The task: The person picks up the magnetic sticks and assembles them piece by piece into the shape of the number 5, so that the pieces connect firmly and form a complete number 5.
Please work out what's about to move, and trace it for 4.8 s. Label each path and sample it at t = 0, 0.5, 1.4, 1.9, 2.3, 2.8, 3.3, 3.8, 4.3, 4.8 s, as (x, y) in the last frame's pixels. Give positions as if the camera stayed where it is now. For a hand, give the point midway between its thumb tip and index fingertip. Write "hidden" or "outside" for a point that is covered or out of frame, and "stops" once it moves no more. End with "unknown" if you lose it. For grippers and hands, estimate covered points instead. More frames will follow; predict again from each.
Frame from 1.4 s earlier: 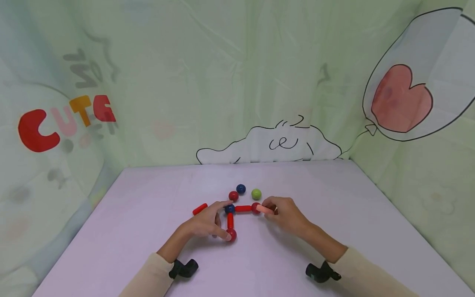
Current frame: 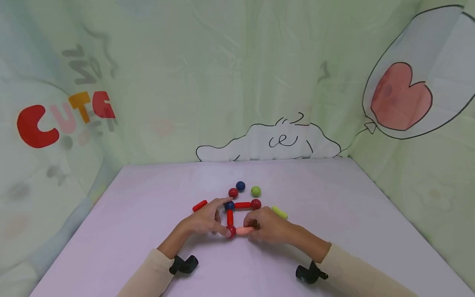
red magnetic ball: (233, 192) (233, 192) (233, 192) (233, 193) (235, 194) (238, 190) (246, 189) (249, 194) (254, 202) (239, 221)
right hand: (255, 233) (259, 210) (249, 193) (242, 194) (244, 197) (246, 191) (255, 189) (259, 194) (261, 203) (264, 212)

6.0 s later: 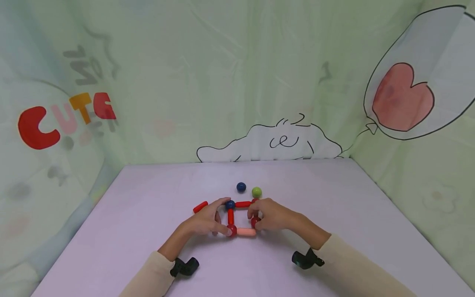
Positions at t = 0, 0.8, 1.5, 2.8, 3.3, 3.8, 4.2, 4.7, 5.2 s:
yellow-green magnetic stick: hidden hidden hidden hidden (280, 213) (279, 222) (274, 230) (268, 238) (264, 237)
right hand: (262, 224) (267, 231) (267, 229) (278, 212) (287, 212) (285, 218) (277, 223) (270, 226) (268, 221)

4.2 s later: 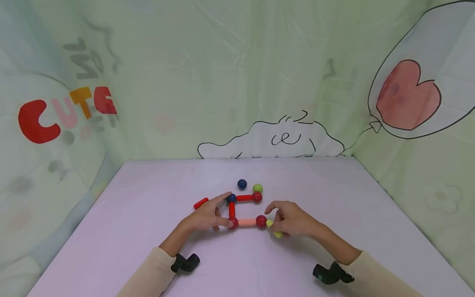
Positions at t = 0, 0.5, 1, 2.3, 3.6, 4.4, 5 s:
yellow-green magnetic stick: (275, 229) (268, 236) stops
green magnetic ball: (258, 188) (258, 188) (258, 188) (258, 188) (262, 189) (267, 192) (269, 194)
right hand: (278, 221) (271, 223) (269, 219) (275, 206) (271, 190) (274, 192) (278, 194)

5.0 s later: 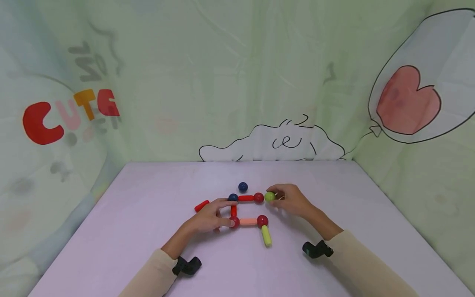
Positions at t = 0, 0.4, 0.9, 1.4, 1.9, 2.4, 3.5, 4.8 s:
green magnetic ball: (269, 197) (271, 207) (270, 226) (272, 236) (270, 246) (270, 253) stops
left hand: (247, 213) (247, 213) (248, 212) (247, 213) (248, 213) (248, 214) (246, 212) (214, 209)
right hand: (279, 197) (280, 208) (278, 225) (280, 235) (278, 246) (277, 253) (269, 222) (268, 209)

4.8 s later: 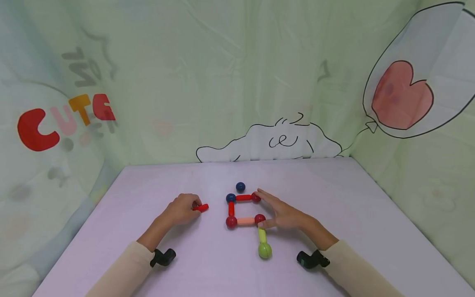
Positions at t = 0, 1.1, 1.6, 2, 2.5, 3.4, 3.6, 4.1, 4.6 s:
red magnetic stick: (201, 208) (226, 229) (244, 248) (249, 251) stops
left hand: (212, 210) (238, 231) (255, 250) (259, 253) (262, 253) (251, 205) (249, 191) (254, 185) (257, 185)

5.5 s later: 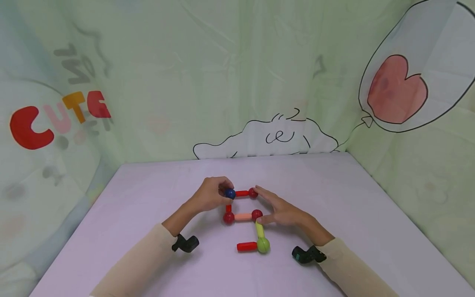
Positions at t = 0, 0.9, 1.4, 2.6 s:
blue magnetic ball: (230, 194) (226, 226) (228, 244) (229, 247)
left hand: (244, 195) (242, 229) (244, 246) (244, 250)

